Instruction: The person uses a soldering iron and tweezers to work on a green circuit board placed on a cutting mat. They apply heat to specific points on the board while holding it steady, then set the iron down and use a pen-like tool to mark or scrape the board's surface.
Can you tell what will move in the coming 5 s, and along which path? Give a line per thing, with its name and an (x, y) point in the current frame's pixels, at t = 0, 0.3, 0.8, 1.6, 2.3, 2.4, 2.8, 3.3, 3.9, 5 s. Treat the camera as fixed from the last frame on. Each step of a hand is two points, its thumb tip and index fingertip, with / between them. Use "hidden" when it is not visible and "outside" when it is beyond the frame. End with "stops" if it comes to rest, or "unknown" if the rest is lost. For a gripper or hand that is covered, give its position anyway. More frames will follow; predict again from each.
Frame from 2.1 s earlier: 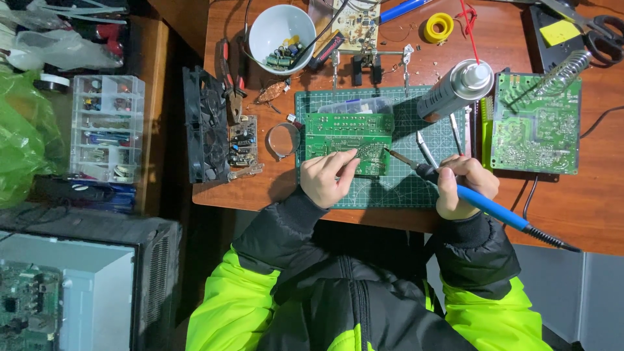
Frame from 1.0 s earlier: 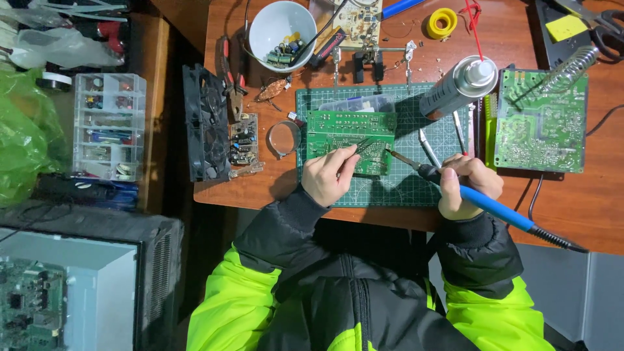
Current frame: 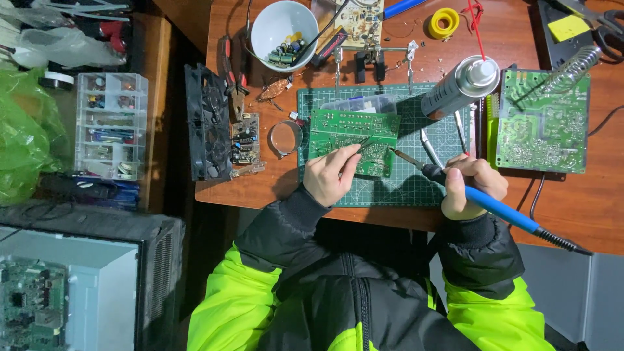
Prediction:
left hand: (355, 155)/(361, 150) (362, 160)/(367, 153) (369, 168)/(369, 150) (364, 159)/(359, 155) (355, 161)/(358, 166) (354, 163)/(357, 165) (354, 165)/(356, 171) stops
right hand: (454, 166)/(452, 182) (458, 166)/(454, 180) (465, 168)/(457, 178) (448, 159)/(445, 167) (450, 161)/(447, 171) stops

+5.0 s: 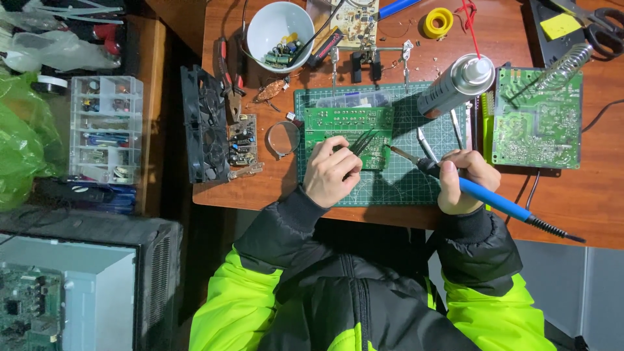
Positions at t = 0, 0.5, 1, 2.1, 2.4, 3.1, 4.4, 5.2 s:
blue soldering iron: (475, 190) (476, 190) (476, 188) (475, 188) (473, 188) (474, 189) (489, 207) (493, 197)
black tweezers: (355, 149) (355, 149) (355, 148) (355, 148) (354, 148) (354, 149) (352, 148) (370, 145)
green circuit board: (348, 138) (348, 138) (348, 138) (348, 138) (348, 138) (348, 138) (348, 135) (363, 119)
left hand: (353, 163)/(354, 173) (353, 163)/(354, 173) (353, 163)/(354, 173) (353, 163)/(354, 173) (353, 163)/(354, 172) (352, 163)/(354, 172) (364, 162)/(352, 167) (376, 161)/(380, 159)
right hand: (451, 158)/(447, 172) (452, 158)/(446, 172) (452, 156)/(448, 171) (452, 157)/(447, 169) (449, 155)/(446, 169) (450, 157)/(446, 173) (480, 179)/(465, 184) (459, 168)/(472, 161)

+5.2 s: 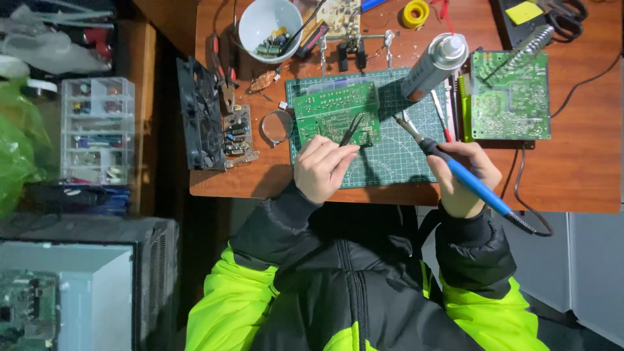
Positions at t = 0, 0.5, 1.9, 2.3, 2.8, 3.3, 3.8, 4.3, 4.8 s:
blue soldering iron: (465, 175) (485, 177) (468, 96) (475, 88) (481, 83) stops
black tweezers: (346, 139) (346, 147) (340, 156) (338, 157) (338, 160) (327, 167) (302, 182) (307, 182) (311, 178)
green circuit board: (337, 117) (325, 129) stops
left hand: (353, 154)/(357, 152) (354, 158)/(356, 157) (350, 167)/(354, 166) (350, 167)/(353, 166) (350, 167)/(353, 165) (329, 175)/(340, 169) (308, 187)/(308, 176) (310, 184)/(306, 181) (302, 177)/(298, 177)
right hand: (431, 153)/(442, 145) (469, 148)/(466, 152) (466, 93)/(481, 75) (452, 89)/(505, 63) (412, 128)/(470, 103) (408, 146)/(403, 129) (411, 144)/(408, 134) (403, 143)/(404, 141) (404, 140)/(410, 140)

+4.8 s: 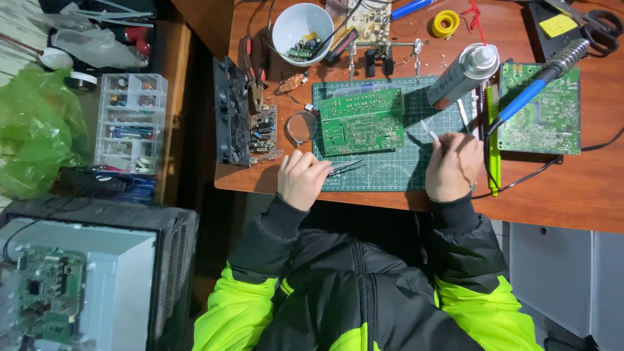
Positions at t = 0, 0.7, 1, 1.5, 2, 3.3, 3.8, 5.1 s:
black tweezers: (337, 171) (349, 180) (343, 171) stops
silver pen-like craft knife: (441, 145) (435, 155) (429, 164) (420, 187) (408, 208) (400, 209) stops
left hand: (330, 168)/(325, 168) (371, 188)/(366, 185) (362, 178)/(358, 173) (376, 176)/(372, 173) (381, 173)/(374, 170) (380, 177)/(368, 182) stops
right hand: (435, 143)/(442, 144) (429, 147)/(429, 146) (430, 157)/(418, 154) (409, 175)/(420, 163) (390, 191)/(393, 190) (388, 190)/(391, 195) (388, 186)/(393, 195) (383, 189)/(388, 196)

